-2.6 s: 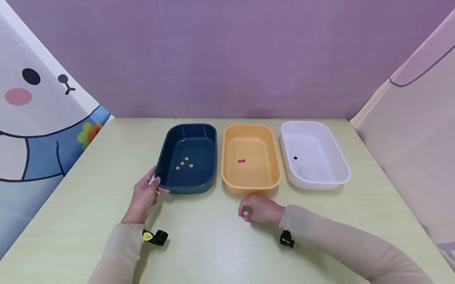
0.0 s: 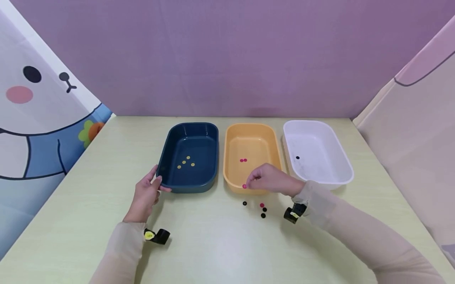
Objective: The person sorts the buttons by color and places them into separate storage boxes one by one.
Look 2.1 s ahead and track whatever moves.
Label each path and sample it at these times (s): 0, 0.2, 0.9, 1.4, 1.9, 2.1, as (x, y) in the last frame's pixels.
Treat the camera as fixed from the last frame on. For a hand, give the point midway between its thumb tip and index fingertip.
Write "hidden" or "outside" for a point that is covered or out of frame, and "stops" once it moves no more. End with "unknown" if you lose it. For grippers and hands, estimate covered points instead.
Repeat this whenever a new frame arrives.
pink button: (245, 186) (244, 182) (242, 161) (241, 148) stops
right hand: (246, 188) (245, 184) (244, 163) (242, 150) stops

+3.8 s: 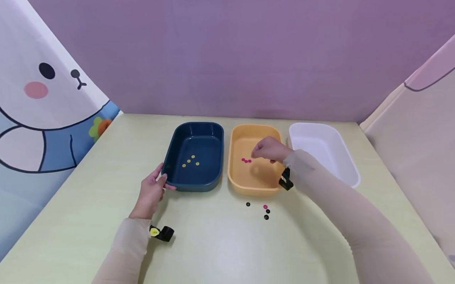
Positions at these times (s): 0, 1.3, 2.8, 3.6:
right hand: (250, 157) (264, 211) (266, 208) (266, 212)

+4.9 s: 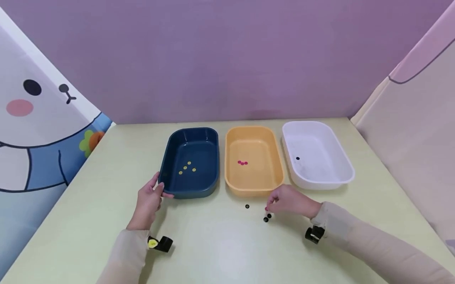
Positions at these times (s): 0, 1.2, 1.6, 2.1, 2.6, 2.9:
pink button: (267, 208) (249, 159) (244, 154) (243, 153) (243, 157) (244, 158)
right hand: (266, 211) (250, 161) (248, 156) (244, 155) (247, 158) (247, 159)

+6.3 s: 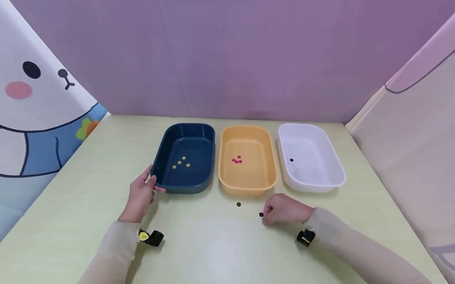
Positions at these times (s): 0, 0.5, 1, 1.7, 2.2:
black button: (267, 206) (278, 195) (302, 153) (300, 151) (299, 159)
right hand: (264, 222) (278, 197) (302, 156) (301, 153) (300, 160)

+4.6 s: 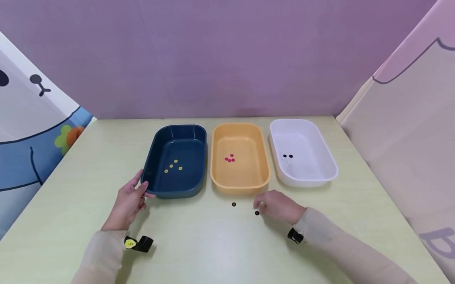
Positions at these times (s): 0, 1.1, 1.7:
black button: (257, 213) (265, 211) (294, 191)
right hand: (256, 212) (268, 213) (293, 192)

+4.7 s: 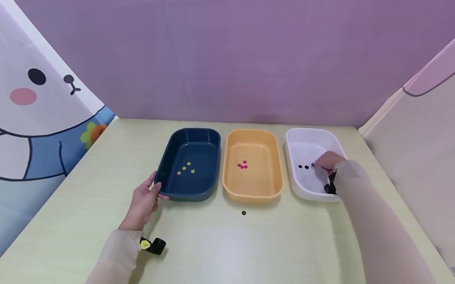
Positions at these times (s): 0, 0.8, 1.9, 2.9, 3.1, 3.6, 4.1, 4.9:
black button: (244, 212) (244, 212) (244, 212) (244, 212) (244, 212) (246, 218) (248, 220) (277, 223)
right hand: (318, 167) (317, 165) (264, 174) (238, 219) (246, 219) (245, 221) (247, 223) (278, 225)

